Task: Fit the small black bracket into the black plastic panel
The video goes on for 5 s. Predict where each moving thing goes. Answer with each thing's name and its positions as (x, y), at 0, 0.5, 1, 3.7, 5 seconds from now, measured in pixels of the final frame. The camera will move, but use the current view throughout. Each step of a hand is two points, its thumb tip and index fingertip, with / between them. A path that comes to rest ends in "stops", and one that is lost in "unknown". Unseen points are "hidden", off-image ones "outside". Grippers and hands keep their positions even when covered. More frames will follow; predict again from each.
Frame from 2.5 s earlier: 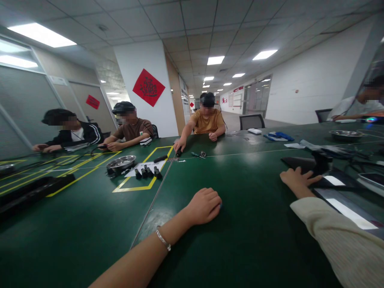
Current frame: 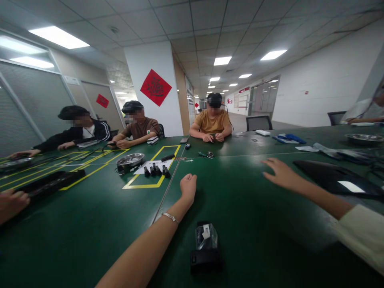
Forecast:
black plastic panel: (332, 177) (332, 177) (324, 174) (253, 237) (253, 237)
small black bracket: (206, 248) (206, 248) (206, 248) (206, 248) (205, 259)
left hand: (194, 177)/(189, 183) (196, 177)/(191, 183) (197, 177)/(192, 182) (200, 177)/(193, 183) (202, 178)/(195, 184)

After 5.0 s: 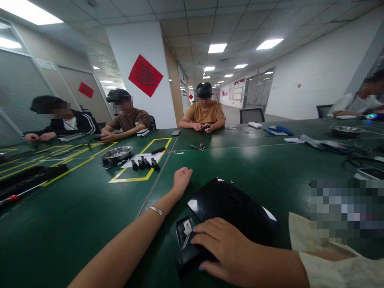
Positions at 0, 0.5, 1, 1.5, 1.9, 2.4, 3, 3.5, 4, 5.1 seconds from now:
small black bracket: (190, 246) (218, 245) (226, 192) (234, 185) (234, 190) (233, 193) stops
left hand: (191, 171)/(184, 176) (191, 170)/(184, 176) (192, 170)/(184, 176) (192, 171)/(185, 176) (192, 171)/(185, 176) (195, 171)/(187, 177) (196, 172)/(188, 178) (201, 176)/(192, 182) (204, 178)/(196, 185) (213, 196)/(210, 191)
right hand: (204, 275)/(191, 246) (216, 214)/(210, 217) (236, 185)/(225, 170) (241, 178)/(233, 167) (239, 195)/(225, 179) (236, 174)/(231, 170) (232, 184)/(225, 180) (234, 179)/(229, 180) (233, 175)/(227, 175) (216, 194)/(213, 188)

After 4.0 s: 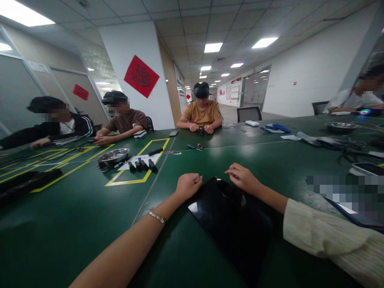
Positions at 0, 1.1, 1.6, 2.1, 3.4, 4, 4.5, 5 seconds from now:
black plastic panel: (233, 225) (233, 225) (233, 225) (233, 225) (228, 184) (228, 185) stops
small black bracket: (230, 193) (230, 193) (230, 193) (221, 188) hidden hidden hidden hidden
left hand: (201, 179)/(194, 185) (210, 197)/(208, 192) (213, 199)/(209, 193) (206, 185)/(205, 184) (186, 165)/(189, 170) (211, 186)/(210, 187) (212, 185)/(208, 190) (212, 186)/(208, 193)
right hand: (231, 175)/(225, 174) (213, 194)/(210, 188) (214, 194)/(211, 191) (218, 188)/(209, 182) (234, 173)/(230, 180) (235, 176)/(233, 180) stops

